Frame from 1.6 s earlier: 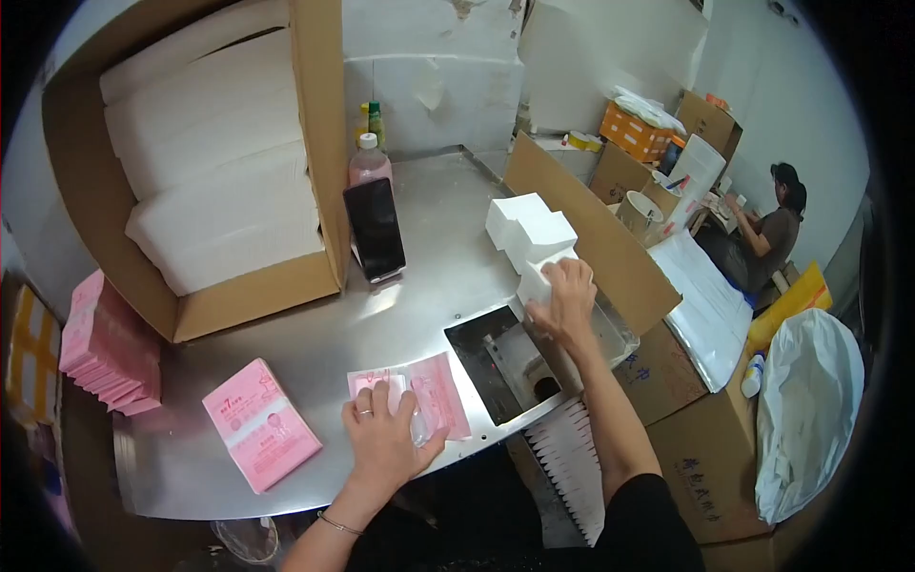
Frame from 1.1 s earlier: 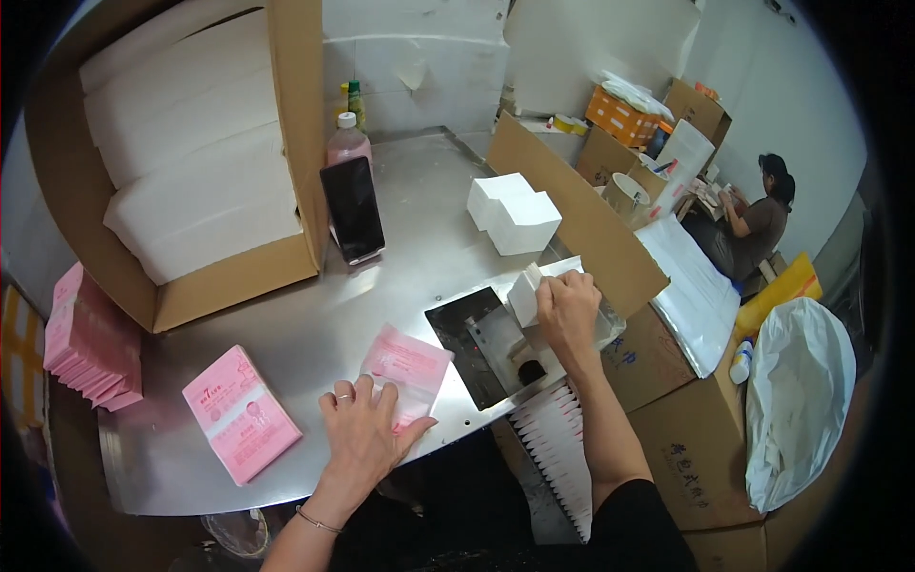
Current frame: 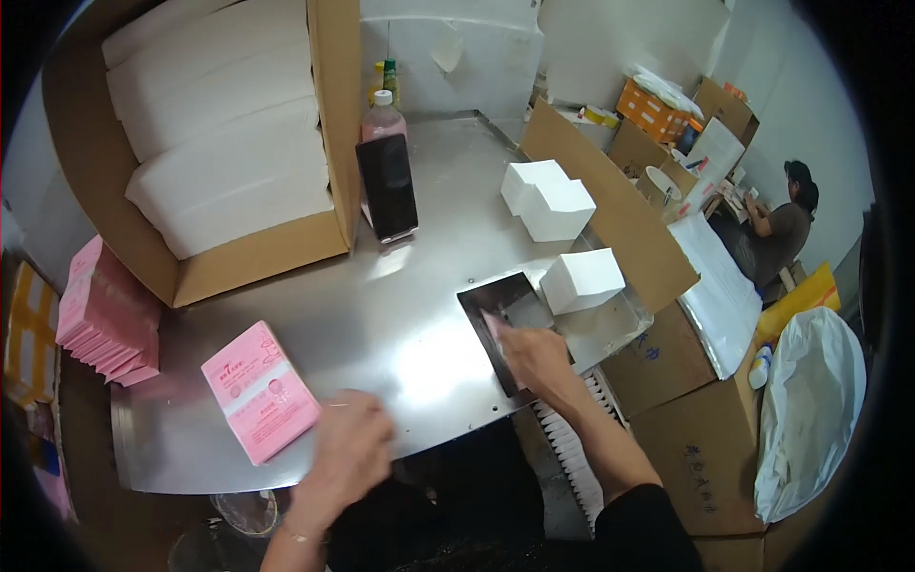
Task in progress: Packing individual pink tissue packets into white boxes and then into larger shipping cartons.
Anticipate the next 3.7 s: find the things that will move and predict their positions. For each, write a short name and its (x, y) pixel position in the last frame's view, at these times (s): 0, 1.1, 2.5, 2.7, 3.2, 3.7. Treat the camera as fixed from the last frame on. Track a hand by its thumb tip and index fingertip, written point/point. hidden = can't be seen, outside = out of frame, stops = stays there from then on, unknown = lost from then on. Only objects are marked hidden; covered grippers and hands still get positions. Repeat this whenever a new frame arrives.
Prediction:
pink plastic tissue wrapper: (260, 392) (408, 378) (527, 334) (527, 334) hidden hidden
pink plastic tissue wrapper: hidden (260, 390) (260, 390) (263, 388) (418, 377) (413, 371)
folded white tissue: hidden hidden hidden hidden (433, 404) (401, 375)
left hand: (379, 441)/(385, 432) (429, 411)/(416, 366) (303, 442)/(296, 427) (265, 429)/(259, 405) (418, 423)/(398, 371) (431, 406)/(405, 367)
right hand: (504, 344)/(505, 333) (456, 393)/(447, 374) (539, 312)/(541, 303) (570, 283)/(576, 284) (442, 440)/(428, 414) (562, 285)/(575, 269)

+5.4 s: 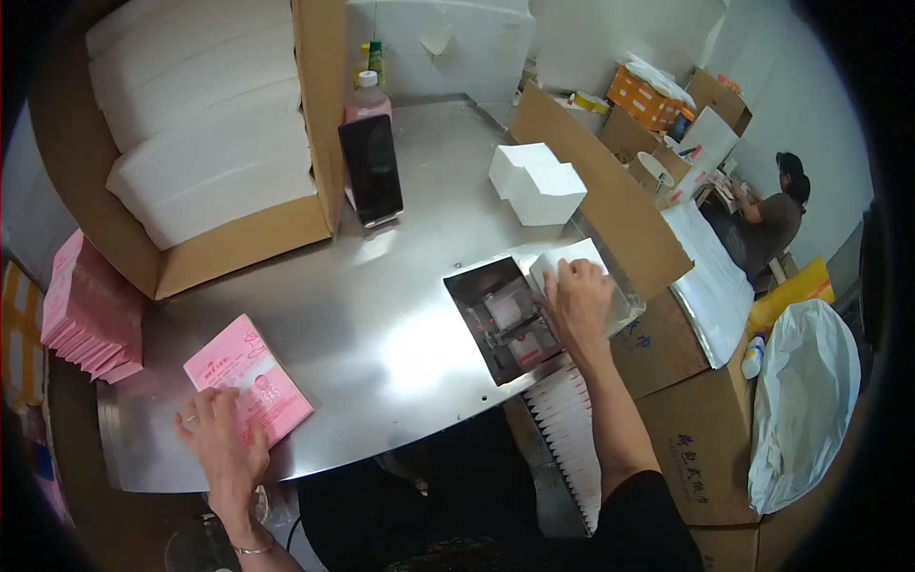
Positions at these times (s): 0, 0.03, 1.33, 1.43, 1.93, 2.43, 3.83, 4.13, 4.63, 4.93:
pink plastic tissue wrapper: (249, 382) (251, 379) (393, 358) (414, 358) (423, 338) (513, 323) hidden hidden hidden hidden
pink plastic tissue wrapper: hidden hidden (250, 392) (250, 392) (250, 392) (248, 385) (434, 358) (428, 359) (433, 354) (487, 318)
left hand: (247, 426)/(235, 401) (247, 424)/(237, 399) (425, 391)/(388, 352) (430, 394)/(401, 362) (424, 407)/(419, 347) (255, 435)/(245, 406) (429, 387)/(421, 346) (450, 387)/(429, 346) (442, 402)/(426, 347) (407, 430)/(409, 403)
right hand: (555, 275)/(563, 269) (554, 274)/(562, 271) (553, 284)/(559, 278) (557, 284)/(560, 274) (426, 356)/(422, 337) (549, 281)/(555, 271) (545, 291)/(552, 282) (559, 288)/(560, 280) (434, 372)/(428, 349) (487, 327)/(488, 323)

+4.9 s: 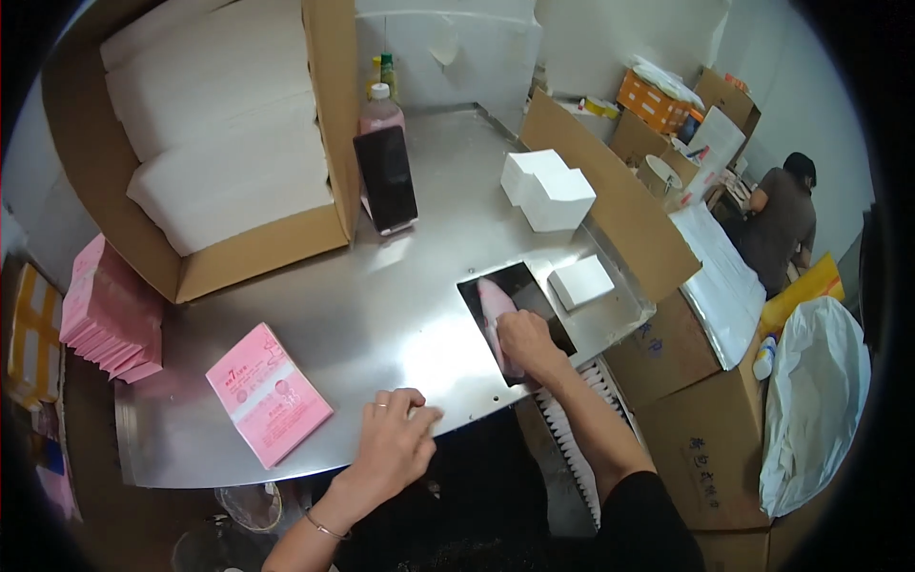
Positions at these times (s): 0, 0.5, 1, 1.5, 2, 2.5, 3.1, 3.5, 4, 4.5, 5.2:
pink plastic tissue wrapper: (499, 323) (535, 327) hidden hidden hidden hidden hidden hidden hidden hidden hidden
pink plastic tissue wrapper: (269, 393) (304, 373) (433, 357) (432, 363) (450, 371) (493, 326) (538, 335) hidden hidden hidden hidden
pink plastic tissue wrapper: hidden (273, 390) (273, 390) (273, 390) (273, 390) (273, 390) (408, 372) (415, 362) (421, 358) (417, 369) (445, 379)
stack of white tissues: (580, 282) (580, 282) (580, 282) (580, 282) (580, 282) (580, 282) (552, 287) (557, 173) hidden hidden hidden
stack of white tissues: (559, 200) (559, 200) (559, 200) (559, 200) (559, 200) (559, 200) (559, 200) (559, 200) (560, 213) (581, 271) (594, 273)
stack of white tissues: (529, 173) (529, 173) (529, 173) (529, 173) (529, 173) (529, 173) (529, 173) (529, 173) (525, 189) (563, 235) (567, 236)
folded white tissue: hidden hidden hidden (563, 287) (451, 403) hidden hidden hidden hidden hidden hidden
left hand: (418, 433)/(420, 406) (315, 421)/(313, 400) (448, 406)/(426, 353) (455, 401)/(418, 359) (442, 417)/(434, 370) (377, 442)/(385, 430) (402, 407)/(409, 390) (417, 405)/(422, 394) (420, 413)/(427, 396) (412, 402)/(416, 391) (434, 413)/(434, 386)
right hand: (499, 332)/(500, 328) (574, 285)/(575, 285) (446, 377)/(440, 358) (558, 294)/(566, 295) (453, 420)/(439, 399) (505, 334)/(511, 335) (559, 296)/(554, 281) (554, 194)/(557, 186) (528, 171)/(535, 184) (576, 247)/(588, 236) (528, 343)/(523, 317)

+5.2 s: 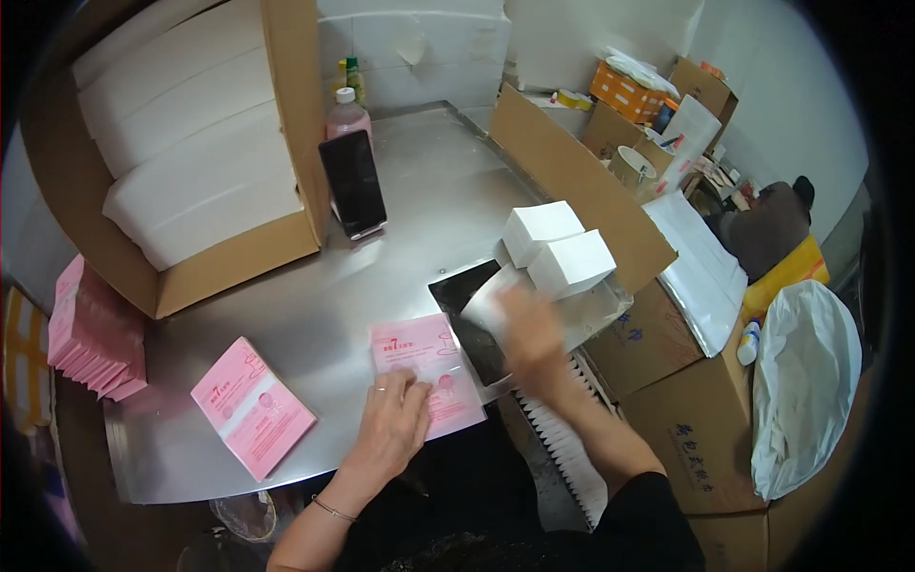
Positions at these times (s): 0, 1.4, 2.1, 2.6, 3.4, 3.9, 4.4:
pink plastic tissue wrapper: (426, 378) (427, 366) (516, 327) hidden hidden hidden hidden
pink plastic tissue wrapper: (253, 408) (253, 408) (258, 397) (432, 374) (410, 374) (420, 369) (440, 376)
left hand: (419, 411)/(417, 385) (432, 415)/(428, 357) (266, 430)/(262, 412) (435, 402)/(436, 392) (433, 400)/(408, 355) (444, 397)/(419, 359) (453, 407)/(431, 382)
right hand: (508, 338)/(502, 312) (431, 375)/(422, 357) (564, 270)/(573, 264) (575, 262)/(576, 258) (444, 375)/(435, 360) (561, 270)/(567, 262) (569, 273)/(570, 255)

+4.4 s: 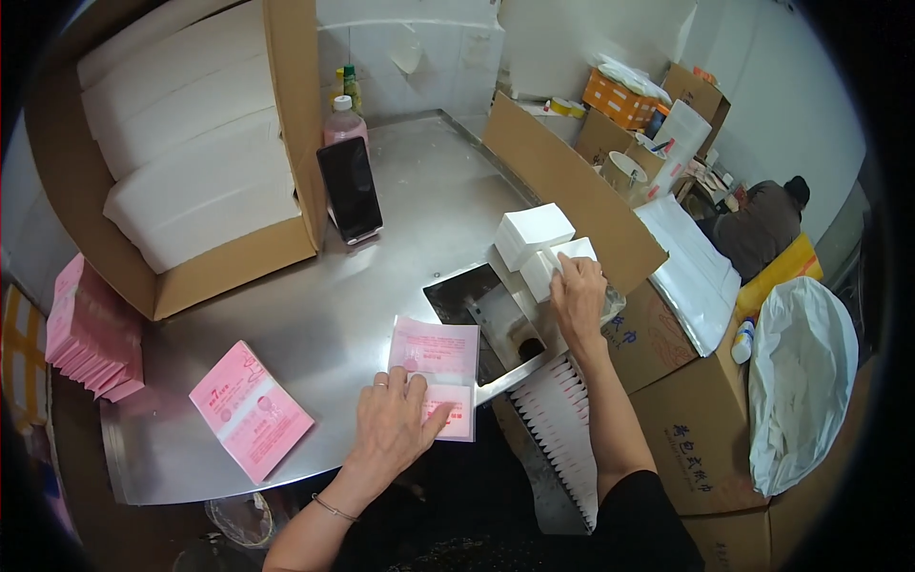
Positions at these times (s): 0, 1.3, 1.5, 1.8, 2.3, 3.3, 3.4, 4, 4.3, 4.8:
pink plastic tissue wrapper: (432, 379) (507, 327) (507, 327) hidden hidden hidden hidden hidden hidden hidden
pink plastic tissue wrapper: (250, 410) (295, 375) (420, 383) (417, 381) (425, 383) (415, 378) (414, 377) (436, 378) (425, 369) (491, 325)
left hand: (445, 409)/(423, 384) (311, 426)/(311, 407) (416, 412)/(423, 395) (419, 410)/(423, 397) (427, 412)/(430, 398) (435, 406)/(409, 364) (436, 403)/(410, 360) (436, 405)/(421, 383) (420, 414)/(421, 353) (285, 447)/(279, 431)
right hand: (558, 276)/(559, 257) (552, 272)/(556, 265) (552, 272)/(556, 259) (555, 274)/(557, 261) (552, 270)/(555, 260) (544, 274)/(551, 269) (545, 273)/(552, 269) (554, 284)/(550, 264) (425, 392)/(417, 373) (513, 301)/(515, 281)

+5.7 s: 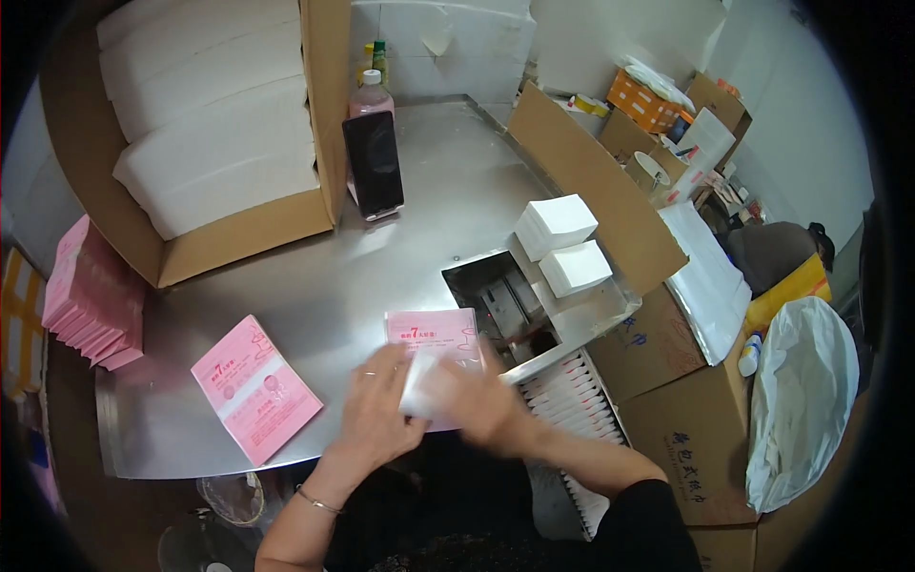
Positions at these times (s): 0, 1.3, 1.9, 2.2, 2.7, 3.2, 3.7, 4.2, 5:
pink plastic tissue wrapper: (433, 365) (442, 363) (471, 312) (522, 319) hidden hidden hidden hidden hidden
pink plastic tissue wrapper: (256, 389) (256, 389) (256, 389) (259, 384) (405, 368) (424, 353) (414, 367) (424, 356) (522, 323)
folded white tissue: hidden hidden hidden hidden hidden hidden (561, 275) (433, 394) hidden
left hand: (424, 407)/(416, 367) (434, 385)/(419, 360) (397, 441)/(406, 410) (265, 403)/(246, 386) (409, 393)/(409, 387) (434, 402)/(414, 349) (446, 395)/(411, 353) (418, 403)/(412, 348) (260, 424)/(260, 399)
right hand: (466, 378)/(452, 353) (571, 283)/(571, 261) (471, 323)/(469, 319) (544, 285)/(556, 279) (571, 280)/(573, 271) (432, 371)/(423, 351) (558, 284)/(563, 280) (438, 416)/(422, 394) (559, 280)/(565, 280)

